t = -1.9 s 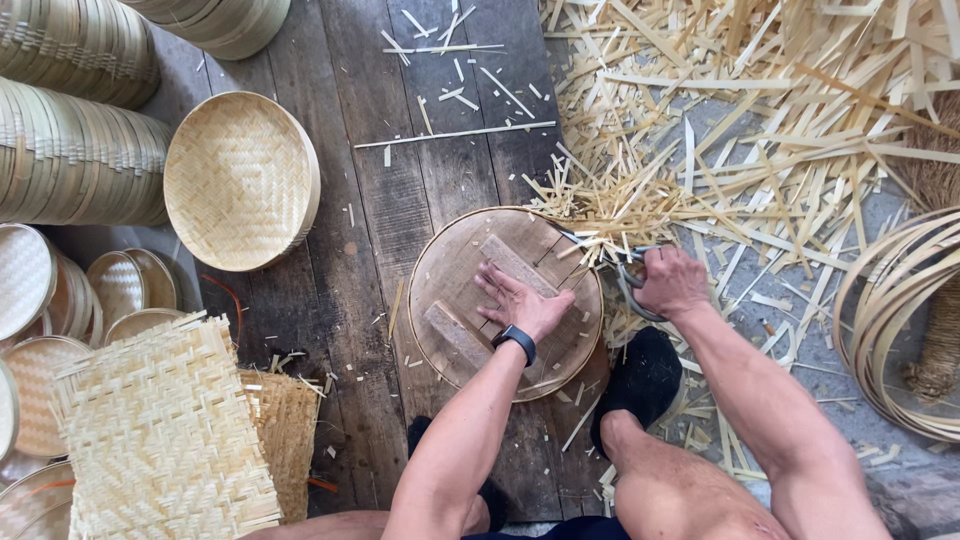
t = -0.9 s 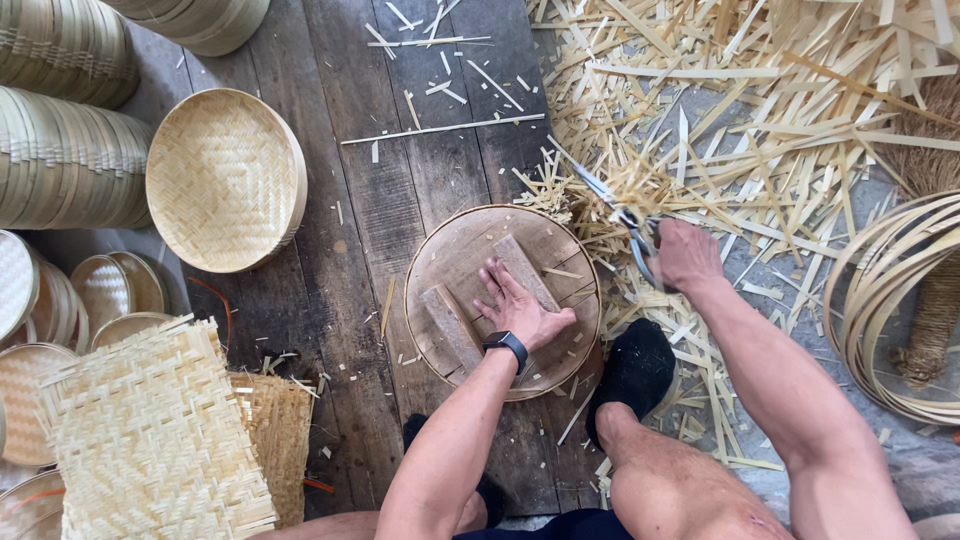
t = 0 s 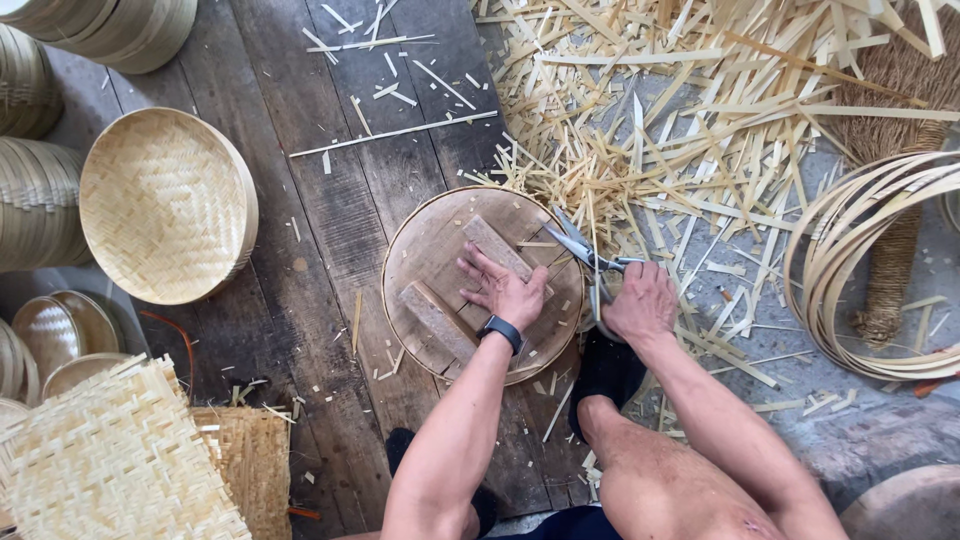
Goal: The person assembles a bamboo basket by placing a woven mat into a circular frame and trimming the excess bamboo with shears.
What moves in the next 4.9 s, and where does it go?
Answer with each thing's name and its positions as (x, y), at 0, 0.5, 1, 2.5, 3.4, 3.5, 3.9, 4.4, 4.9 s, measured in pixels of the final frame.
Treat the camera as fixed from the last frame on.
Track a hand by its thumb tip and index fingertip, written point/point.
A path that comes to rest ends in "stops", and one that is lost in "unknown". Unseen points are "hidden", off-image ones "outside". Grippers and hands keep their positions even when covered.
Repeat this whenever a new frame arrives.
metal shears: (595, 262) (656, 232) (664, 244) stops
round wooden mold with two handles: (482, 285) (484, 278) (488, 288) (481, 274) (446, 266) (430, 277) (466, 305) (517, 293) (561, 249)
round woven bamboo tray: (482, 288) (487, 274) (491, 284) (472, 282) (369, 317) (336, 334) (408, 312) (242, 311) (442, 293)
left hand: (546, 268)/(466, 247) (491, 183)/(478, 169) (505, 192)/(496, 190) (436, 341)/(437, 353) (418, 355)/(388, 336) (392, 361)/(358, 325) (397, 350)/(390, 293) (136, 290)/(200, 315) (342, 243)/(360, 265)
right hand: (606, 296)/(633, 276) (649, 270)/(664, 251) (571, 265)/(581, 268) (578, 290)/(583, 286) (432, 310)/(455, 261) (424, 315)/(448, 273) (520, 309)/(514, 281) (577, 319)/(559, 299) (606, 311)/(594, 309)

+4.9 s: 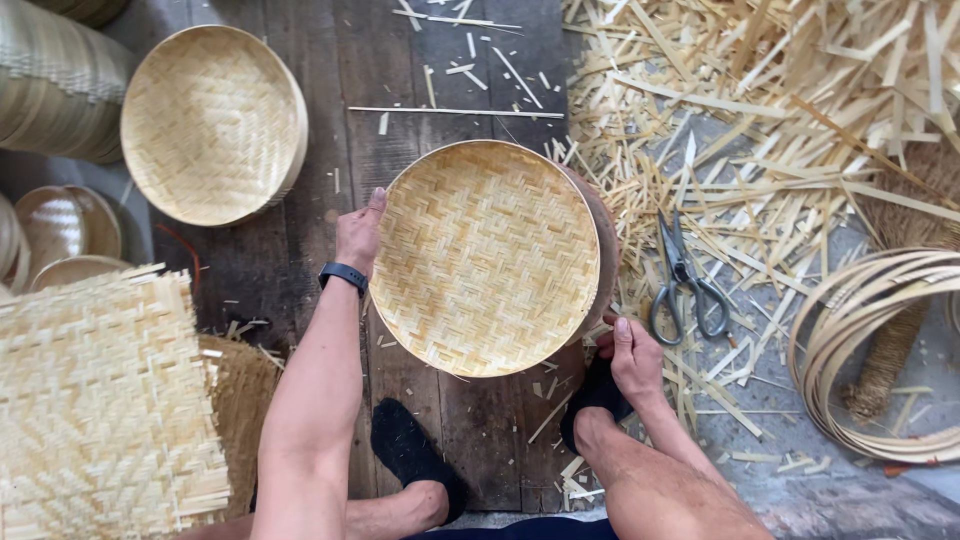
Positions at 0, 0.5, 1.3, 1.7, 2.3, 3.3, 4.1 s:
round wooden mold with two handles: (603, 247) (543, 250) (453, 254) stops
round woven bamboo tray: (485, 258) (498, 251) (178, 110) (186, 116) (179, 118) (194, 133) (194, 133)
square woven bamboo mat: (93, 413) (93, 413) (93, 413) (93, 413) (93, 413) outside (500, 261)
left hand: (381, 190)/(390, 217) (579, 345)/(584, 308) (254, 207)/(256, 182) (262, 206)/(260, 182) (251, 209)/(218, 171) outside (403, 288)/(364, 270)
right hand: (619, 321)/(605, 317) (611, 331)/(613, 330) (604, 332)/(609, 329) (603, 329)/(609, 325) (604, 327)/(610, 324) (567, 327)/(559, 333) (586, 279)/(591, 270)

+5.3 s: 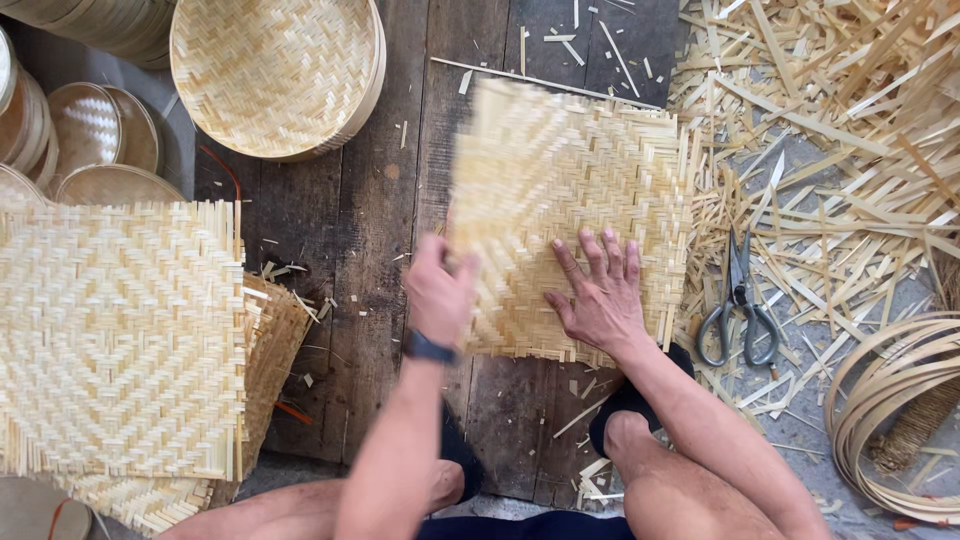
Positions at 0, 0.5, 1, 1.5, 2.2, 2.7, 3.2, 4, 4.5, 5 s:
square woven bamboo mat: (570, 222) (633, 265) (559, 220) (555, 227) (563, 210) (565, 224) (559, 215) (548, 235) stops
thin bamboo hoop: hidden hidden hidden hidden hidden hidden hidden outside outside (928, 514)
left hand: (469, 258)/(454, 262) (619, 376)/(619, 365) (452, 236)/(440, 232) (448, 241)/(430, 230) (542, 344)/(574, 266) (560, 346)/(571, 276) (539, 336)/(536, 337) (534, 345)/(537, 349) (604, 423)/(590, 425) (603, 312)/(624, 292)
right hand: (546, 295)/(557, 241) (552, 311)/(564, 254) (551, 293)/(561, 237) (586, 282)/(610, 231) (740, 287)/(748, 275) (666, 241)/(675, 246) (665, 236)/(675, 241) (896, 386)/outside (941, 413)/(932, 413) (883, 462)/(889, 417)

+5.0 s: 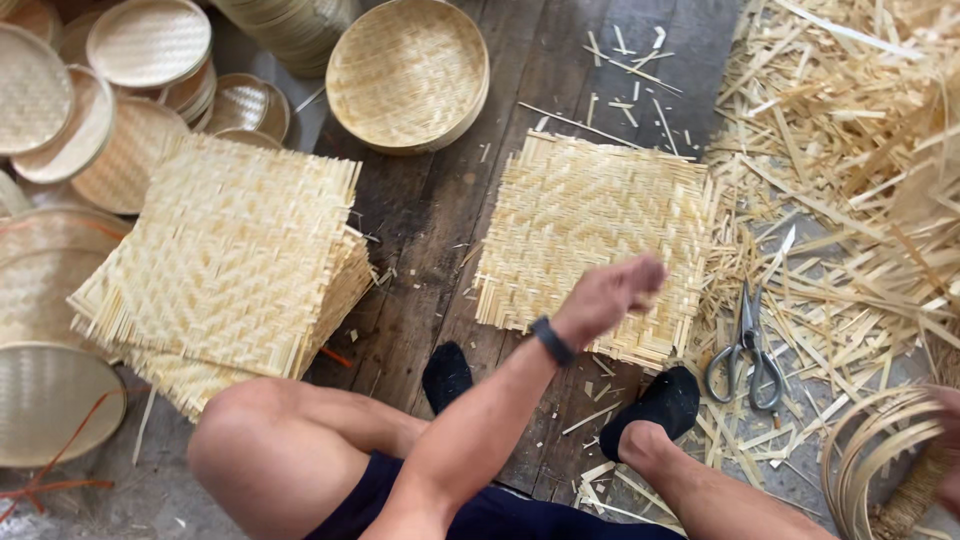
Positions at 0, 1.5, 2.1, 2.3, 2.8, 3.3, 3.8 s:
thin bamboo hoop: (907, 472) (663, 412) (644, 343) (634, 246) (644, 273) (626, 211) (633, 237)
left hand: (655, 261)/(666, 265) (534, 287)/(549, 341) (508, 279)/(504, 318) (476, 250)/(496, 272) (509, 178)/(511, 209) (475, 204)/(497, 210) (479, 237)/(496, 231)
right hand: (869, 430)/(873, 391) (560, 316)/(602, 302) (721, 245)/(712, 247) (810, 236)/(759, 244) (799, 241)/(775, 229) (769, 251)/(774, 226) (769, 219)/(771, 197)

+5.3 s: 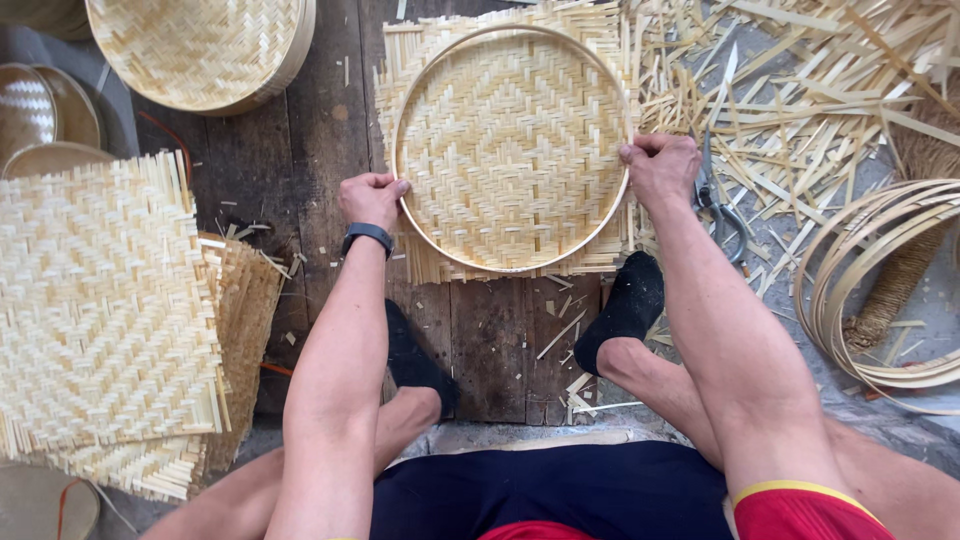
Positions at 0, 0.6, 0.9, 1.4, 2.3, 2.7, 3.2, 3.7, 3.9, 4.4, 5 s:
square woven bamboo mat: (510, 147) (510, 147) (510, 147) (511, 140) (520, 149) (512, 150) (510, 172) (513, 178) (514, 181) (528, 187) (499, 161)
thin bamboo hoop: (511, 148) (514, 152) (514, 152) (517, 149) (521, 161) (515, 160) (510, 179) (513, 182) (517, 185) (528, 188) (499, 161)
left hand: (402, 184)/(394, 177) (406, 184)/(398, 180) (405, 186)/(395, 184) (494, 64)/(481, 21) (498, 32)/(497, 25) (500, 25)/(494, 39) (502, 34)/(486, 63) (499, 38)/(483, 69) (478, 13)/(481, 31) (425, 80)/(432, 112) (359, 158)/(370, 177)
right hand: (625, 148)/(636, 139) (624, 156)/(634, 148) (625, 157)/(634, 150) (471, 269)/(475, 199) (456, 258)/(470, 206) (514, 52)/(524, 21) (597, 21)/(590, 71) (595, 29)/(609, 52) (474, 8)/(483, 27) (453, 47)/(491, 68) (774, 139)/(803, 136)

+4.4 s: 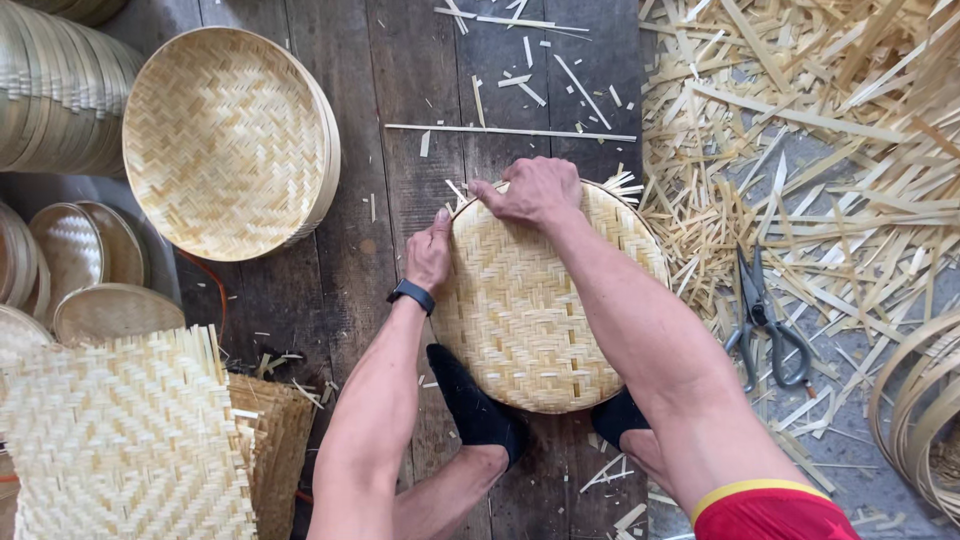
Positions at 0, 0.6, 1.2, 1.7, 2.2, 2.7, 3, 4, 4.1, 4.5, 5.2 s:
metal shears: (761, 315) (761, 315) (761, 315) (761, 315) (761, 315) (761, 315) (761, 315) (720, 320) (725, 340) (663, 310) (671, 294)
round wooden mold with two handles: hidden hidden hidden (565, 305) (554, 320) (548, 328) (565, 335) (550, 331) (546, 327) (543, 325) (544, 334)
square woven bamboo mat: (550, 295) (519, 276) (526, 284) (564, 307) (554, 322) (547, 330) (564, 337) (548, 333) (544, 329) (541, 327) (542, 336)
thin bamboo hoop: (550, 295) (519, 276) (526, 284) (564, 303) (554, 319) (547, 326) (564, 333) (548, 330) (545, 326) (542, 324) (543, 333)
left hand: (441, 211)/(448, 229) (377, 288)/(389, 296) (401, 269)/(412, 266) (411, 281)/(455, 281) (576, 387)/(578, 352) (517, 341)/(479, 297) (519, 359)/(487, 321) (612, 336)/(564, 275) (611, 333)/(566, 271) (606, 331)/(563, 271) (600, 355)/(579, 284)
right hand: (469, 189)/(508, 195) (831, 335)/(861, 316) (652, 245)/(629, 256) (715, 267)/(673, 270) (565, 300)/(558, 251) (572, 322)/(581, 259) (607, 347)/(622, 296) (712, 364)/(719, 358) (700, 386)/(722, 373) (661, 342)/(696, 322) (697, 305)/(704, 301)

